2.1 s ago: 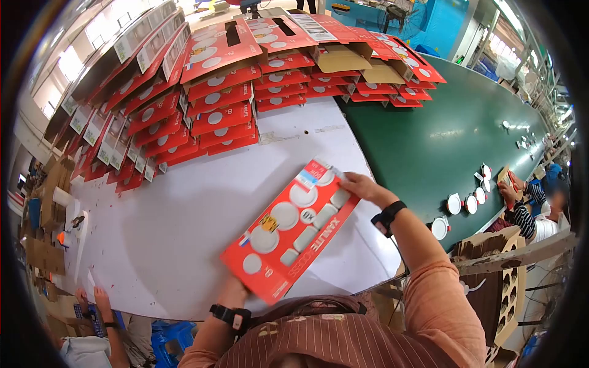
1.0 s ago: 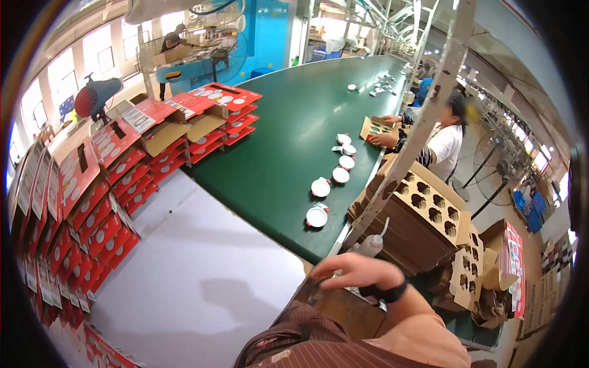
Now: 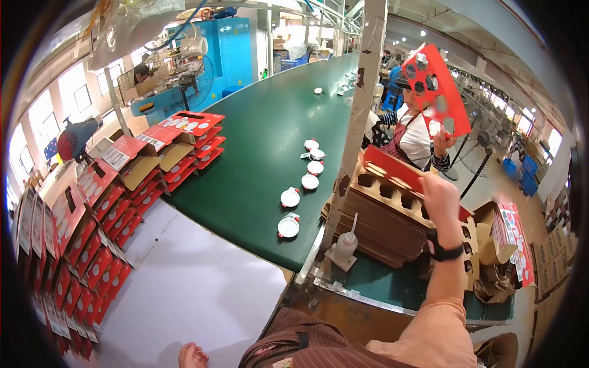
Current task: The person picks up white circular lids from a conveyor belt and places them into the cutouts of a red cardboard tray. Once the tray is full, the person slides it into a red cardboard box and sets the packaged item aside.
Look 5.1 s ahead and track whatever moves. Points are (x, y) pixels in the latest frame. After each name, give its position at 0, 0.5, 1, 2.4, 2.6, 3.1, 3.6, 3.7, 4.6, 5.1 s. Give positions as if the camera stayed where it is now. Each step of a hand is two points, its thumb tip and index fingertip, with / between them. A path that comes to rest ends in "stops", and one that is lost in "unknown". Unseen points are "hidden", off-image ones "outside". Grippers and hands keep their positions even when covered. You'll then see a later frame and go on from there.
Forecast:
red cardboard tray with cutouts: (405, 189) (338, 257) (196, 294) (203, 326) stops
white circular lid: (288, 227) (288, 227) (288, 227) (235, 300) (235, 309) (238, 316) (236, 329) (235, 333) (243, 339) (233, 329)
left hand: (192, 350)/(192, 344) (249, 342)/(226, 302) (178, 321)/(173, 309) (229, 312)/(218, 290) (223, 317)/(211, 299) (216, 330)/(206, 319) (234, 335)/(227, 322) (234, 338)/(223, 321) (244, 347)/(230, 320) (234, 328)/(226, 318)
right hand: (423, 179)/(427, 183) (436, 246)/(430, 247) (238, 293)/(229, 296) (233, 306)/(210, 265) (234, 309)/(221, 281) (238, 319)/(229, 306) (238, 332)/(228, 318) (239, 327)/(227, 315) (236, 328)/(238, 331) (240, 327)/(234, 321)

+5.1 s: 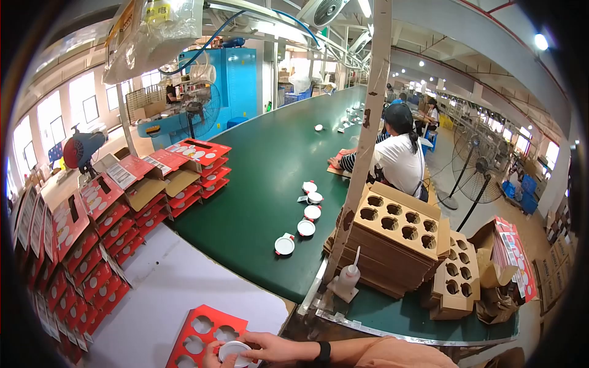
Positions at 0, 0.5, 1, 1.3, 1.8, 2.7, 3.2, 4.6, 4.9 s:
red cardboard tray with cutouts: (204, 344) (204, 344) (200, 360) (202, 356) (198, 356) (203, 361) (207, 361) (192, 345) (190, 348)
white circular lid: (235, 354) (233, 351) (232, 324) (210, 316) (202, 319) (213, 328) (222, 329) (204, 321) (204, 321)
white circular lid: (284, 246) (284, 246) (284, 246) (284, 246) (284, 246) (284, 246) (284, 246) (258, 267) (229, 324)
left hand: (235, 353)/(227, 344) (231, 347)/(226, 337) (191, 337)/(195, 338) (193, 331)/(198, 333) (202, 333)/(200, 331) (222, 336)/(215, 338) (228, 336)/(223, 339) (209, 329)/(195, 318) (227, 328)/(215, 309)
right hand: (242, 352)/(235, 347) (240, 351)/(235, 343) (243, 319)/(242, 312) (221, 309)/(220, 305) (215, 314)/(214, 304) (227, 323)/(221, 309) (232, 323)/(236, 308) (261, 268)/(266, 260) (236, 321)/(230, 308)

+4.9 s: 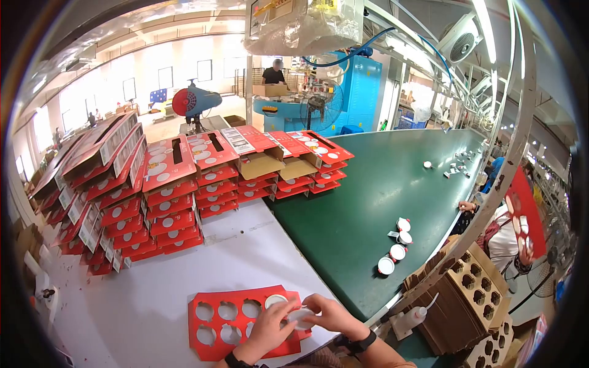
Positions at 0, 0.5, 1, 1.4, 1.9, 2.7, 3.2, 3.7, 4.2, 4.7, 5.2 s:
red cardboard tray with cutouts: (242, 322) (242, 322) (242, 322) (242, 322) (242, 322) (246, 322) (248, 329) (249, 327) (248, 327) (251, 324) (254, 320)
white circular lid: (301, 318) (295, 332) (297, 339) (295, 339) (305, 329) (292, 328) (292, 331) stops
left hand: (295, 321)/(294, 300) (290, 332)/(291, 315) (292, 341)/(292, 326) (291, 340)/(291, 326) (271, 332)/(262, 322) (275, 332)/(273, 327) (287, 338)/(280, 336) (287, 337)/(279, 336) (287, 337)/(279, 336) (293, 338)/(281, 333) (290, 337)/(282, 330)
right hand: (305, 318)/(306, 304) (301, 332)/(301, 322) (304, 337)/(302, 329) (303, 338)/(302, 330) (314, 328)/(313, 330) (300, 326)/(305, 321) (298, 327)/(309, 325) (301, 327)/(306, 328) (302, 330)/(322, 311) (306, 325)/(309, 320) (306, 328)/(305, 322)

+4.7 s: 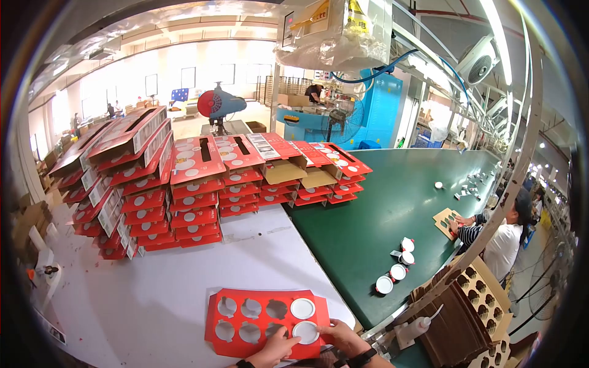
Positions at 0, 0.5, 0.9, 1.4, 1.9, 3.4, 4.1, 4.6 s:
red cardboard tray with cutouts: (263, 321) (267, 317) (266, 311) (267, 307) (264, 317) (262, 319) (256, 315) (257, 313)
white circular lid: (306, 332) (305, 333) (299, 325) (303, 321) (303, 325) (294, 326) stops
white circular lid: (384, 284) (384, 284) (384, 284) (384, 284) (384, 284) (384, 284) (373, 291) (324, 302)
left hand: (302, 337)/(290, 333) (299, 337)/(291, 330) (293, 325)/(288, 332) (297, 328)/(289, 331) (293, 334)/(287, 330) (291, 339)/(285, 332) (291, 334)/(281, 327) (292, 324)/(285, 305)
right hand: (316, 326)/(318, 322) (316, 329)/(314, 323) (312, 327)/(310, 323) (315, 326)/(314, 320) (312, 345)/(311, 334) (297, 324)/(297, 320) (372, 294)/(384, 294) (324, 305)/(331, 296)

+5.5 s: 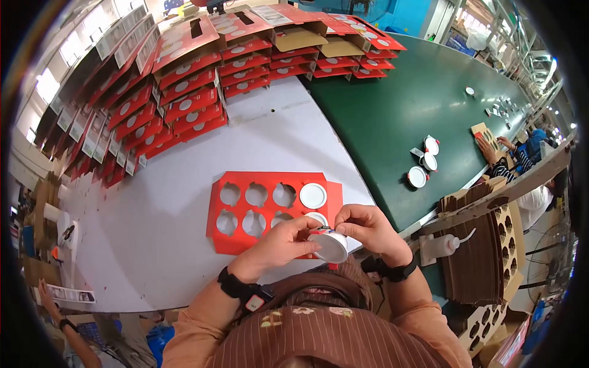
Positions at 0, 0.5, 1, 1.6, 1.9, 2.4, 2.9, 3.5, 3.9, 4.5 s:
red cardboard tray with cutouts: (270, 210) (270, 210) (270, 210) (274, 222) (273, 225) (276, 231) (276, 232) (279, 231) (280, 231) (272, 218)
white circular lid: (329, 247) (327, 236) (322, 206) (301, 201) (297, 205) (300, 211) (298, 213) (295, 214) (294, 214) (277, 201)
left hand: (319, 246)/(323, 229) (320, 245)/(327, 222) (294, 200)/(281, 183) (275, 205)/(272, 208) (276, 210)/(278, 209) (285, 217)/(281, 212) (289, 221)/(282, 219) (286, 218)/(279, 219) (283, 214)/(277, 219) (270, 201)/(264, 207)
right hand: (338, 229)/(335, 226) (329, 218)/(321, 220) (328, 205)/(326, 204) (307, 199)/(312, 195) (302, 206)/(310, 201) (310, 207)/(315, 214) (307, 218)/(310, 220) (308, 232)/(312, 213) (303, 243)/(303, 220) (379, 189)/(386, 182)

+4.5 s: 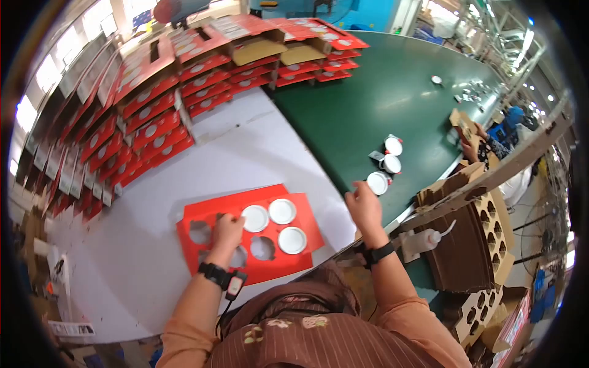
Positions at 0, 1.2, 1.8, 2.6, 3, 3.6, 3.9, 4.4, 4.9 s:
white circular lid: (376, 183) (299, 244) (292, 241) (298, 241) (274, 241) (267, 243) stops
left hand: (243, 218)/(238, 225) (293, 253)/(293, 225) (294, 248)/(289, 222) (249, 240)/(244, 239) (242, 250)/(244, 253) (253, 255)/(254, 259) (260, 256)/(256, 255) stops
right hand: (349, 195)/(356, 186) (309, 234)/(301, 228) (307, 244)/(301, 235) (305, 239)/(304, 232) (279, 237)/(282, 231) (272, 240)/(277, 233) (271, 239)/(276, 232) (272, 244)/(273, 234) (276, 267)/(272, 245)

